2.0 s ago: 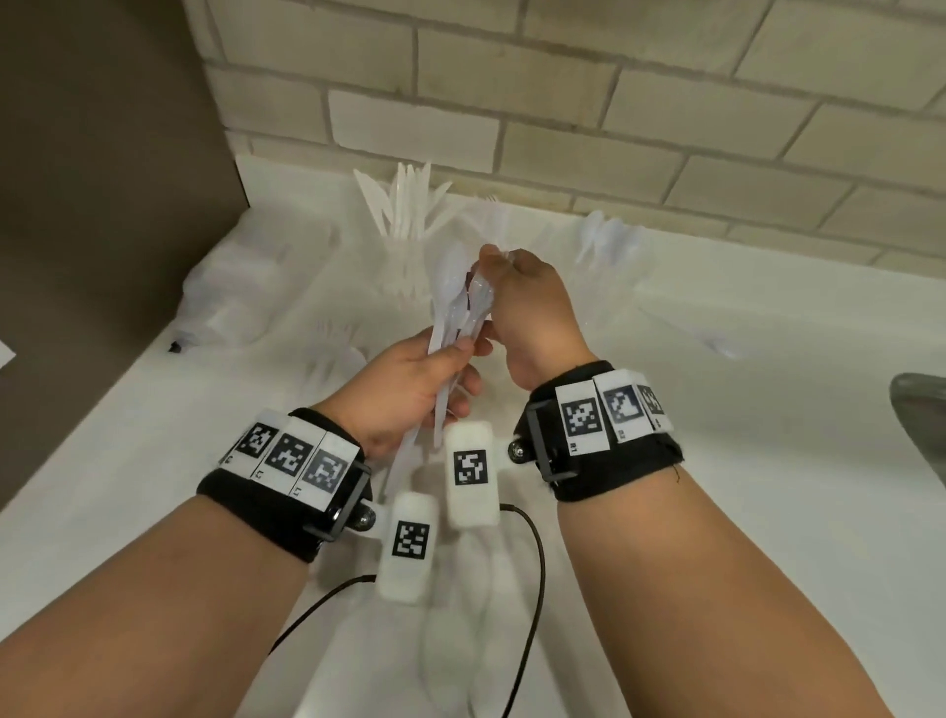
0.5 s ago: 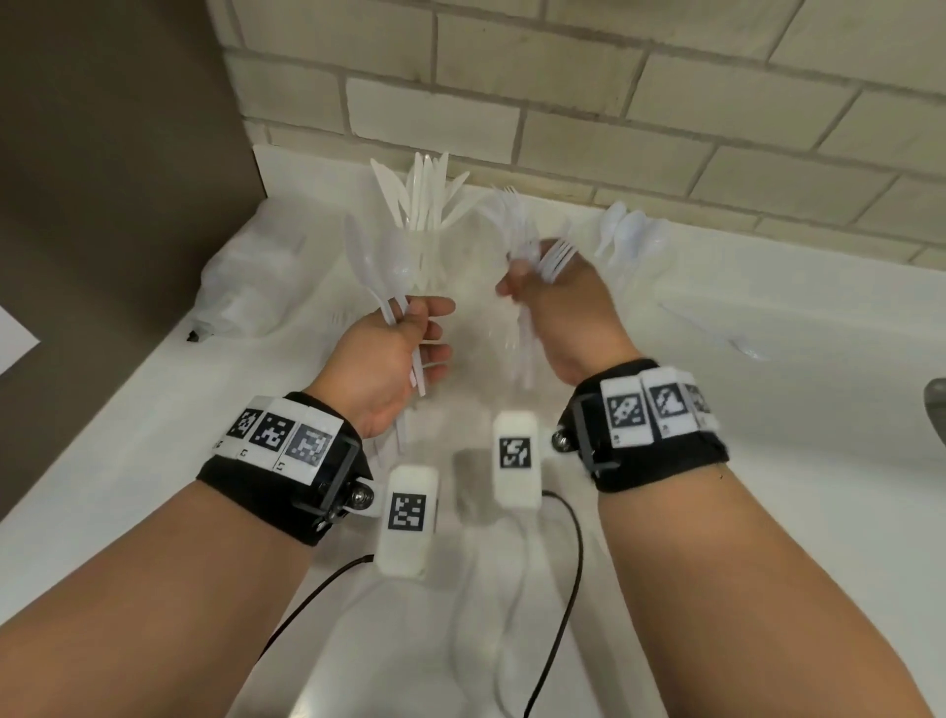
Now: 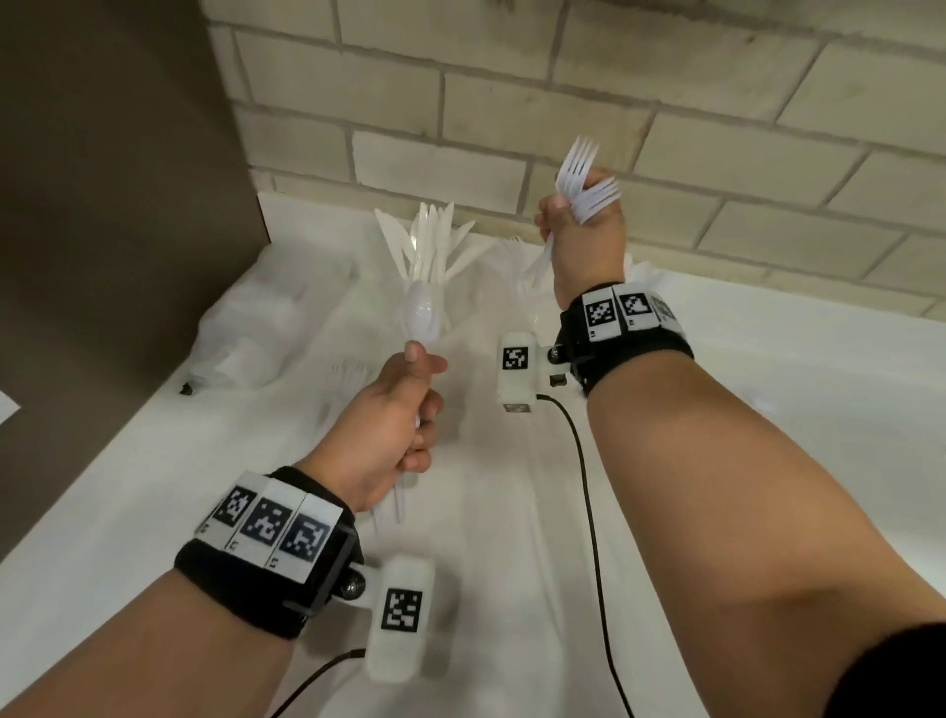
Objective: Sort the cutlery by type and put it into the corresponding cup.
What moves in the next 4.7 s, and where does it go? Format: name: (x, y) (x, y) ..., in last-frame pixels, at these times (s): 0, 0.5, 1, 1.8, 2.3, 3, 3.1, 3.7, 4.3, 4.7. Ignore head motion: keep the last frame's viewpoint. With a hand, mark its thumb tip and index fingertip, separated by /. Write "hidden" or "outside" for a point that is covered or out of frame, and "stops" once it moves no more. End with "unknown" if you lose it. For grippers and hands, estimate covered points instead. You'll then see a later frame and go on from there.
small bunch of plastic spoons: (420, 348) (452, 355) (610, 278) (630, 263) hidden hidden hidden hidden hidden hidden
small bunch of plastic forks: (569, 207) (521, 288) hidden hidden hidden hidden hidden hidden hidden hidden
single plastic spoon: (750, 410) (750, 410) (757, 371) (767, 307) hidden hidden hidden hidden hidden hidden
small bunch of mixed plastic cutlery: (340, 392) (340, 392) (340, 392) (340, 392) (340, 392) (340, 392) (361, 464) (341, 483) (352, 448) (383, 400)
left hand: (418, 340)/(449, 366) (449, 354)/(479, 378) (612, 284)/(643, 295) (640, 265)/(636, 273) (562, 290)/(581, 271) (322, 455)/(330, 411) (328, 463)/(340, 420) (332, 455)/(354, 436) (321, 476)/(354, 448) (326, 435)/(338, 418)
right hand: (550, 209)/(556, 182) (581, 227)/(599, 201) (753, 402)/(756, 370) (763, 288)/(728, 261) (712, 300)/(689, 264) (393, 458)/(411, 481) (377, 451)/(399, 474) (355, 482)/(372, 459) (371, 453)/(380, 430) (356, 414)/(368, 378)

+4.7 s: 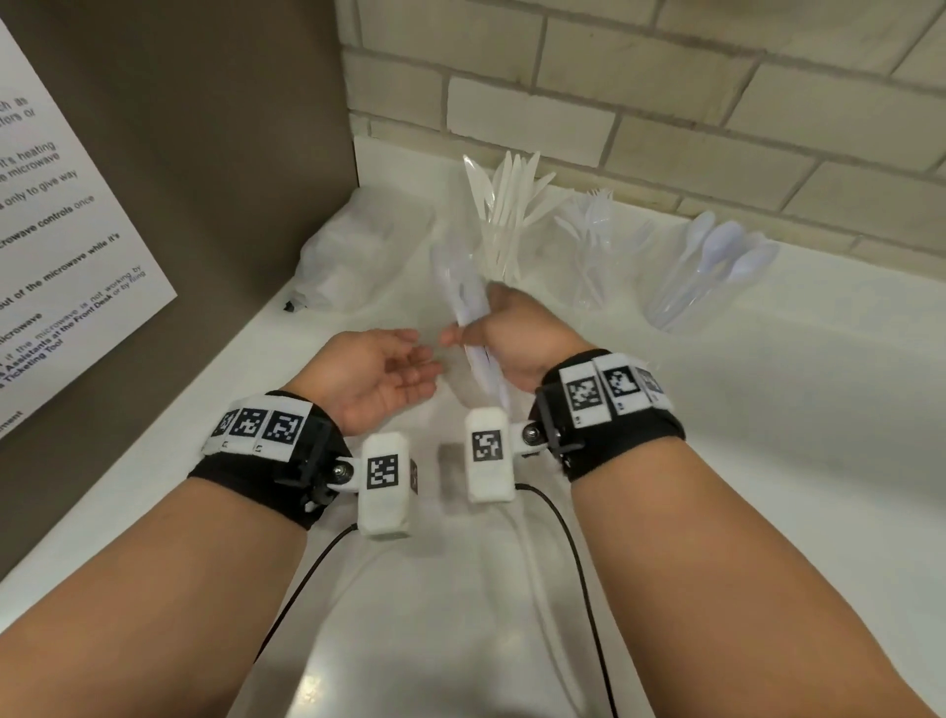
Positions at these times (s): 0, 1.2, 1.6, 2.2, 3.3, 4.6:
small bunch of mixed plastic cutlery: (471, 318) (447, 305) (420, 284) (414, 296) (466, 313) (509, 326)
white plastic knife: hidden (476, 238) (426, 233) (530, 145) hidden hidden
left hand: (412, 351)/(424, 338) (484, 273)/(500, 304) (426, 281)/(406, 262) (427, 295)/(411, 290) (500, 291)/(523, 308) (543, 305)/(555, 335)
right hand: (444, 332)/(452, 305) (409, 371)/(403, 347) (456, 216)/(474, 239) (607, 75)/(603, 96) (480, 252)/(501, 239) (529, 281)/(539, 302)

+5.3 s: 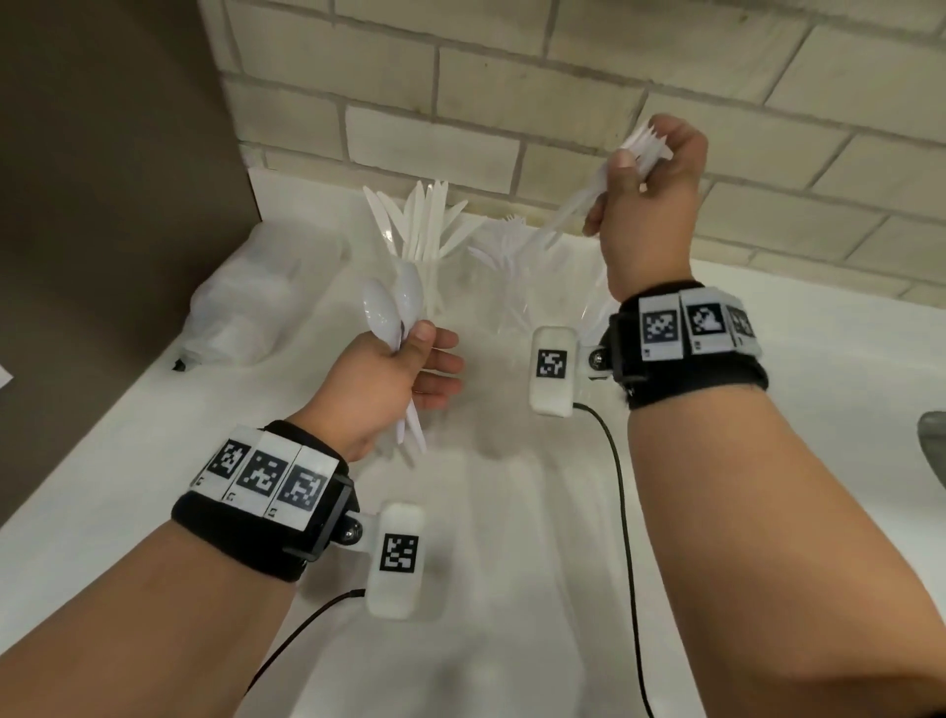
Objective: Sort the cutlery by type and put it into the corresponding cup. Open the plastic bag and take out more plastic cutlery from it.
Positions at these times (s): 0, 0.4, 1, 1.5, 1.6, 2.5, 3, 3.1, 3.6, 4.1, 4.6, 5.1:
translucent zip plastic bag: (256, 293) (256, 293) (256, 293) (256, 293) (256, 293) (266, 271) (357, 381) (379, 402) (431, 454) (427, 413) (434, 410) (419, 387)
small bunch of mixed plastic cutlery: (402, 351) (409, 356) (495, 341) (583, 352) (634, 299) (628, 304) (625, 307) (625, 307) (625, 307) hidden hidden hidden
few white plastic forks: (594, 189) (507, 270) hidden hidden hidden hidden hidden hidden hidden hidden hidden hidden
large bunch of mixed plastic cutlery: hidden hidden hidden hidden hidden hidden hidden hidden (424, 495) (419, 452) (417, 496) (406, 509)
left hand: (425, 321)/(455, 345) (433, 326)/(459, 349) (515, 373)/(518, 361) (561, 402)/(553, 403) (551, 396)/(543, 371) (284, 354)/(283, 305) (354, 508)/(360, 451) (372, 524)/(383, 472) (413, 448)/(377, 373) (381, 343)/(376, 323) (425, 309)/(390, 254) (341, 201)/(351, 215)
right hand: (628, 163)/(649, 133) (530, 240)/(541, 239) (460, 323)/(495, 285) (610, 300)/(590, 297) (688, 244)/(661, 234) (609, 255)/(625, 237) (425, 351)/(420, 320) (394, 371)/(396, 311) (474, 453)/(504, 383) (494, 305)/(508, 277) (423, 282)/(431, 249) (447, 242)/(439, 235)

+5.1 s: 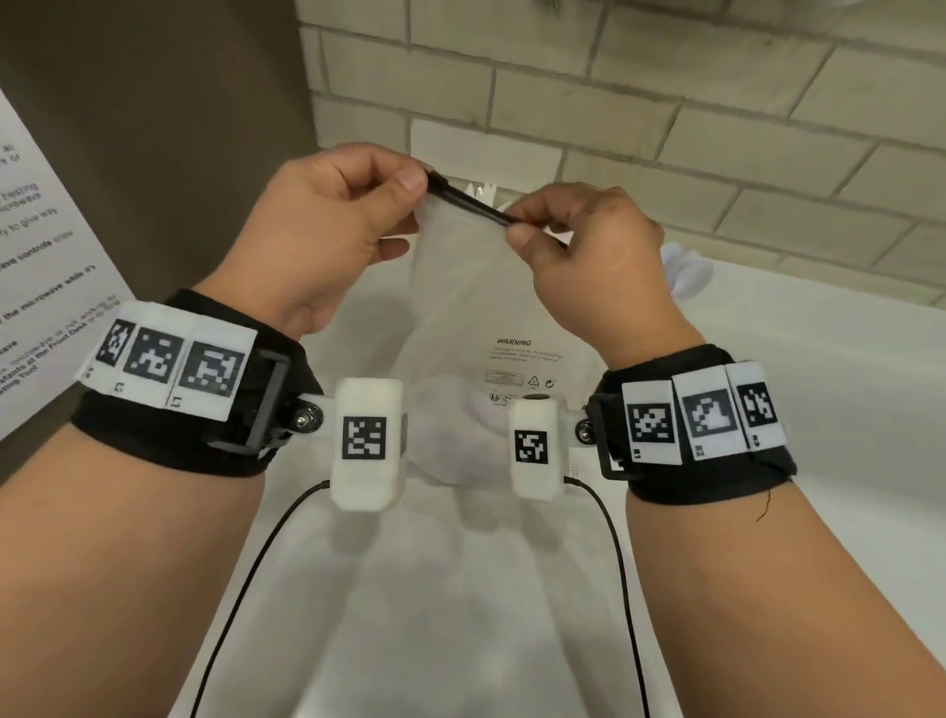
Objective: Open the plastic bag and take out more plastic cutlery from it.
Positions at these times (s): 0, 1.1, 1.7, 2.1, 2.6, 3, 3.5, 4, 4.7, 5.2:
translucent zip plastic bag: (470, 340) (445, 361) (461, 368) (462, 351) (461, 378) (458, 393) (447, 418) (437, 450) (439, 463) (436, 464)
large bunch of mixed plastic cutlery: (458, 429) (449, 450) hidden hidden hidden hidden (447, 408) (447, 422) (421, 407) (412, 406)
left hand: (425, 181)/(434, 190) (294, 123)/(340, 207) (472, 254)/(479, 279) (443, 228)/(457, 234) (413, 310)/(429, 306) (412, 331)/(434, 295) (395, 431)/(431, 329) (410, 395)/(374, 400) (397, 449)/(419, 391) (377, 440)/(402, 382)
right hand: (502, 217)/(496, 212) (619, 245)/(606, 247) (483, 292)/(497, 188) (494, 307)/(499, 254) (492, 327)/(504, 309) (489, 401)/(505, 370) (500, 401)/(486, 357) (461, 426)/(472, 409) (420, 438)/(437, 419) (412, 446)/(421, 423)

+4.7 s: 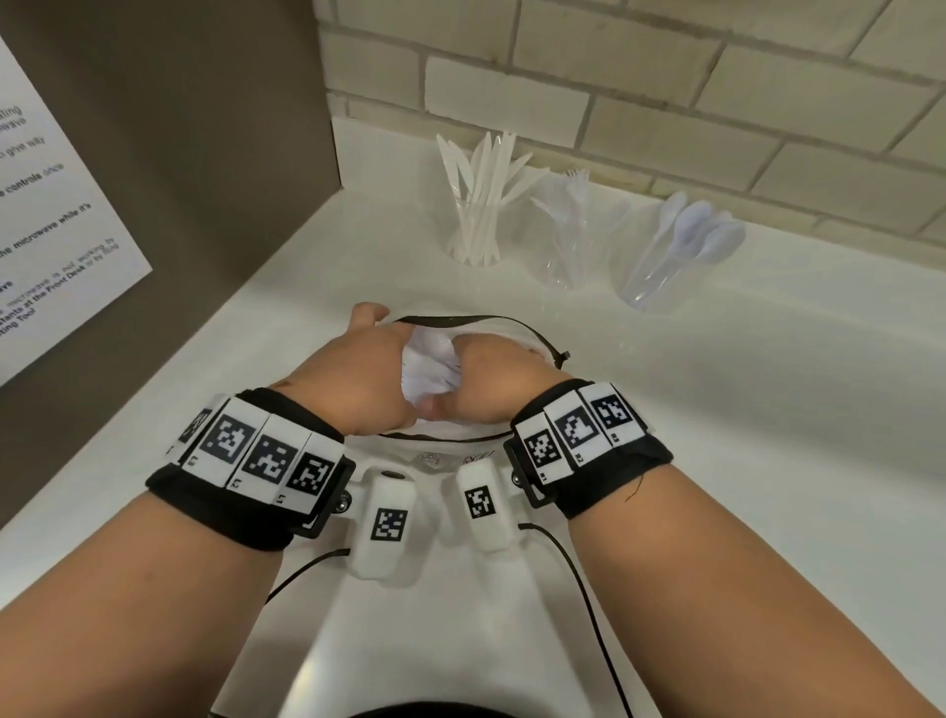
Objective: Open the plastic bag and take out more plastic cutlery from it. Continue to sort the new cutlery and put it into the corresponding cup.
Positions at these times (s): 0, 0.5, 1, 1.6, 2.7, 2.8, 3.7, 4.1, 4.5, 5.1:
translucent zip plastic bag: (451, 422) (448, 422) (443, 421) (443, 429) (456, 402) stops
large bunch of mixed plastic cutlery: (432, 367) (422, 366) (416, 366) (410, 374) (545, 201) (551, 166) (468, 280) (465, 297) (478, 273) (462, 262)
left hand: (407, 409)/(429, 351) (386, 399)/(412, 341) (360, 388)/(387, 329) (370, 403)/(394, 350) (412, 252)/(458, 286) (416, 277)/(474, 320) (454, 49)/outside (470, 166)/(500, 162) (453, 118)/(474, 72) (514, 307)/(521, 265)
right hand: (430, 397)/(447, 379) (422, 406)/(432, 383) (430, 404)/(448, 395) (423, 413)/(439, 398) (475, 197)/(487, 189) (474, 165)/(489, 155) (421, 380)/(406, 340) (420, 384)/(407, 345) (438, 353)/(415, 298) (402, 364)/(383, 320)

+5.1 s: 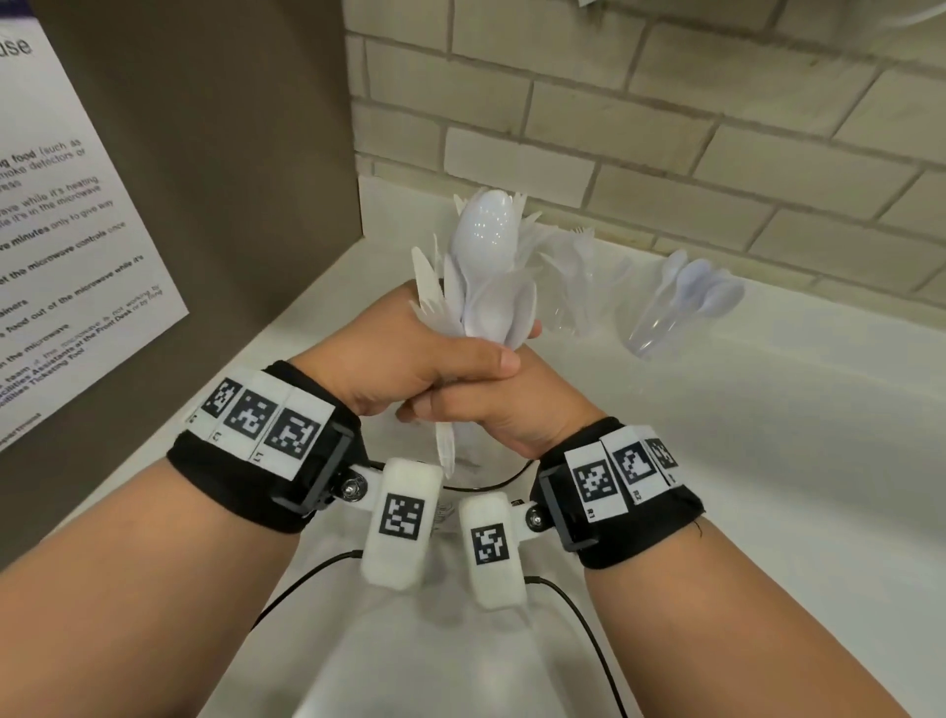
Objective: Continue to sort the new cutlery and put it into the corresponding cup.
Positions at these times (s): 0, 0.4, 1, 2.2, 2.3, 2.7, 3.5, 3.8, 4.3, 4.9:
large bunch of mixed plastic cutlery: (476, 318) (474, 295) (437, 298) (443, 315) (441, 313) (444, 325) (440, 325) (444, 324) (430, 289) (428, 307)
few white plastic knives: hidden hidden hidden (467, 301) (467, 294) (504, 246) (502, 253) (620, 200) (485, 267) (505, 291)
left hand: (522, 362)/(530, 323) (525, 352)/(523, 320) (483, 341)/(498, 306) (482, 350)/(490, 328) (483, 345)/(492, 326) (483, 355)/(496, 334) (484, 349)/(500, 321) (489, 355)/(477, 358) (484, 314)/(461, 267) (493, 354)/(487, 291)
right hand: (416, 411)/(400, 368) (411, 412)/(408, 389) (490, 220)/(492, 203) (475, 262)/(489, 281) (466, 250)/(478, 269) (535, 172)/(520, 209) (535, 188)/(515, 211) (728, 128)/(673, 148) (400, 282)/(452, 288) (469, 253)/(461, 248)

